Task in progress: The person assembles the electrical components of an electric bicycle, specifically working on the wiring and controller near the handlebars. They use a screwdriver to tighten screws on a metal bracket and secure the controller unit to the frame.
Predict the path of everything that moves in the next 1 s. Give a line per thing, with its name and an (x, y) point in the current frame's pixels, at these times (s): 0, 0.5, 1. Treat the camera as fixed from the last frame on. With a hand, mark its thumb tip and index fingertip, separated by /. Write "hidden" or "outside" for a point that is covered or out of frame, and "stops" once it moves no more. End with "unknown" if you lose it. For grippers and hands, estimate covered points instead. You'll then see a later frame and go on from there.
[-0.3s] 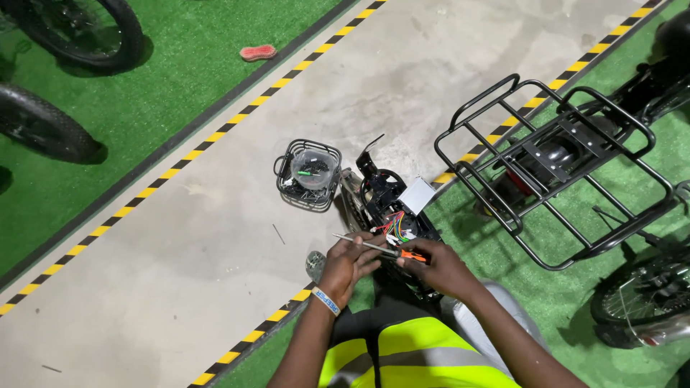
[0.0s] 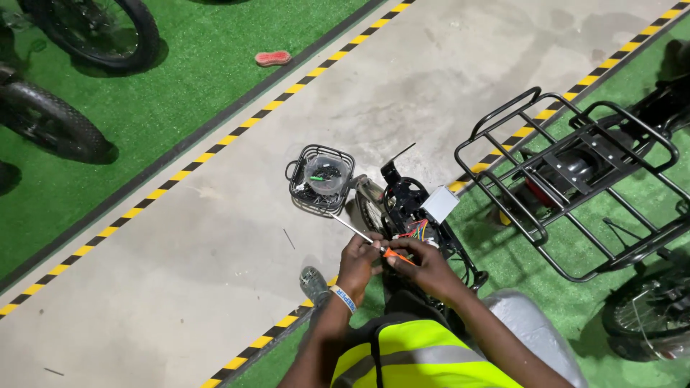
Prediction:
orange-handled screwdriver: (378, 246) (315, 235) (296, 155)
left hand: (379, 243)/(381, 237) (311, 226)/(307, 238) (289, 148)/(291, 152)
right hand: (388, 260)/(385, 245) (313, 242)/(314, 231) (288, 161)/(292, 155)

